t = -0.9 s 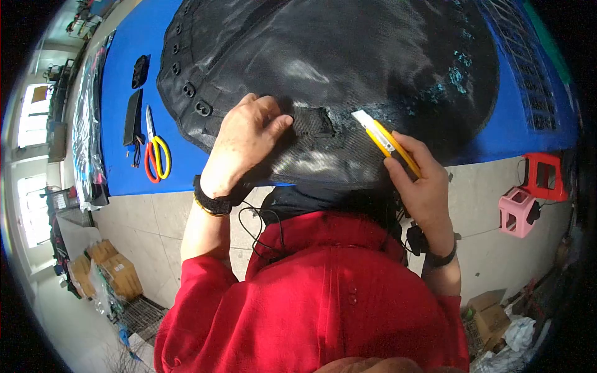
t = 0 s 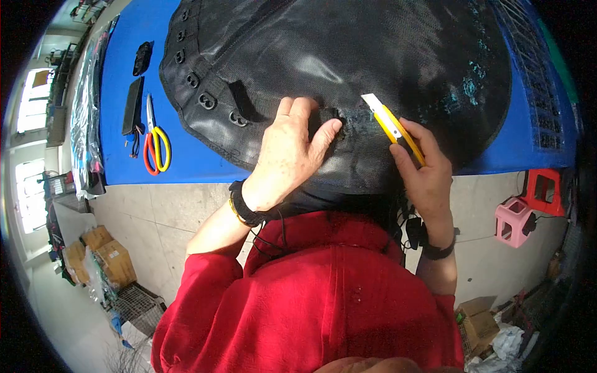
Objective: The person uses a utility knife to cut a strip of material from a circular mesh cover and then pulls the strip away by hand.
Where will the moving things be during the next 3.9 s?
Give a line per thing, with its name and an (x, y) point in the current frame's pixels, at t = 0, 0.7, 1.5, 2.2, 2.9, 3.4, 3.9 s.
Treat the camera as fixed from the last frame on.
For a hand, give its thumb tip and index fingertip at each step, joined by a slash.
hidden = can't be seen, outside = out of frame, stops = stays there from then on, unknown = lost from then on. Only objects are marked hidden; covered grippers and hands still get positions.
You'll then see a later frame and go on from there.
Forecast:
yellow utility knife: (393, 128) (365, 150) (361, 144) (368, 162) (381, 147) (387, 154) (390, 144)
black webbing strip: (272, 116) (267, 120) (267, 121) (268, 121) (259, 127) stops
left hand: (334, 123)/(314, 106) (319, 122)/(308, 124) (326, 124)/(307, 125) (327, 125)/(309, 122) (317, 130)/(304, 128) stops
right hand: (394, 148)/(404, 121) (370, 173)/(372, 138) (370, 165)/(368, 130) (379, 184)/(375, 152) (388, 161)/(393, 120) (354, 144)/(356, 125) (355, 128)/(356, 113)

